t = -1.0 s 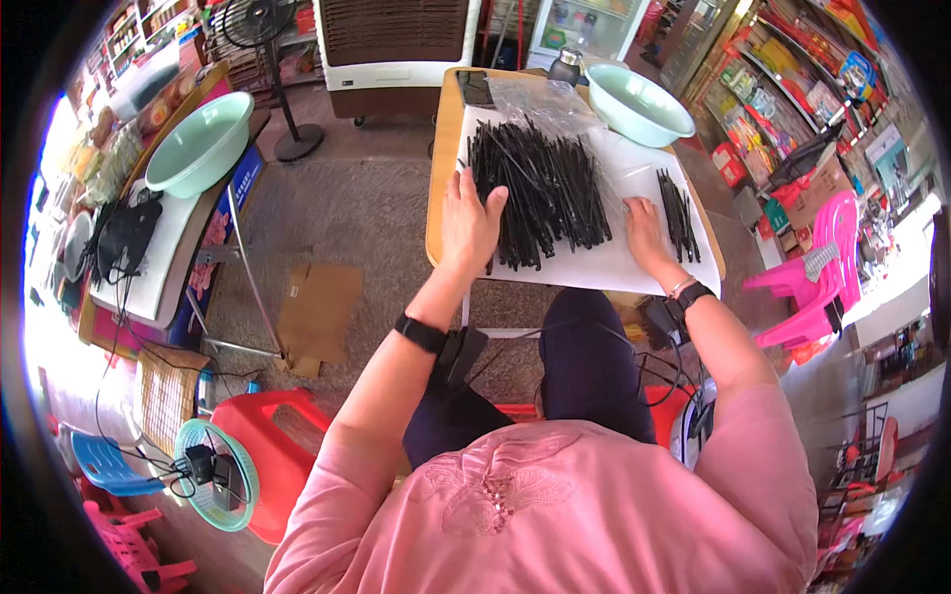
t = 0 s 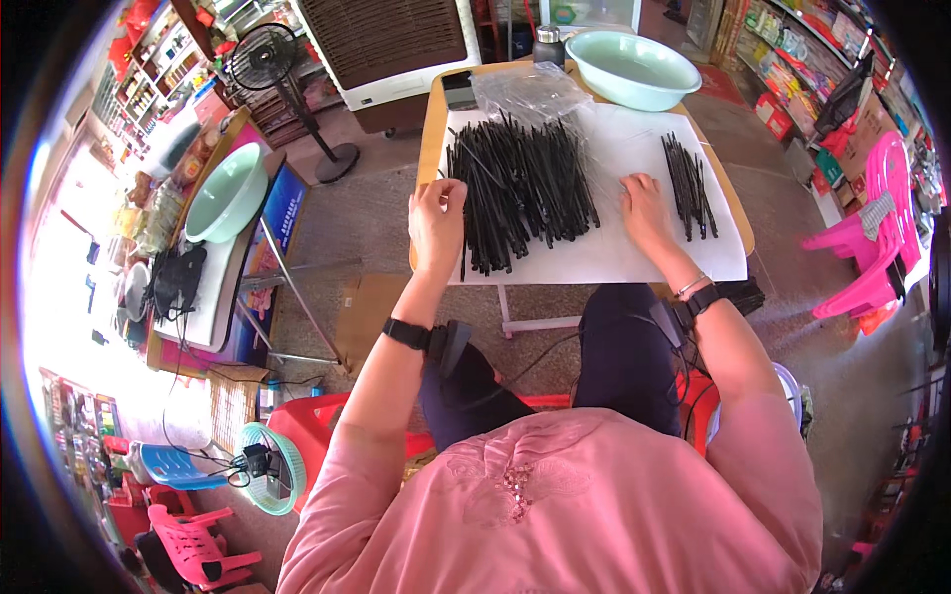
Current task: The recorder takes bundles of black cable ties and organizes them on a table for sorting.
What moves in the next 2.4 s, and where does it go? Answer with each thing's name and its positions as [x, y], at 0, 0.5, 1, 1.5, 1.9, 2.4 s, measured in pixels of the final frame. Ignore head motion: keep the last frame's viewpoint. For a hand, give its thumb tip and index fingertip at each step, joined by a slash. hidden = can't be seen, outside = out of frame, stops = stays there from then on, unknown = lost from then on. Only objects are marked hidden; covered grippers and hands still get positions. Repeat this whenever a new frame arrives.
small bunch of black cable ties: hidden hidden [457, 185] [354, 94] [546, 208] [565, 168]
left hand: [460, 188]/[456, 189] [495, 186]/[467, 171] [475, 175]/[463, 175] [417, 124]/[414, 134] [542, 219]/[551, 217] [566, 232]/[567, 225]
right hand: [625, 195]/[624, 181] [620, 198]/[618, 189] [615, 196]/[613, 190] [614, 196]/[610, 191] [603, 197]/[607, 190] [642, 189]/[649, 190]

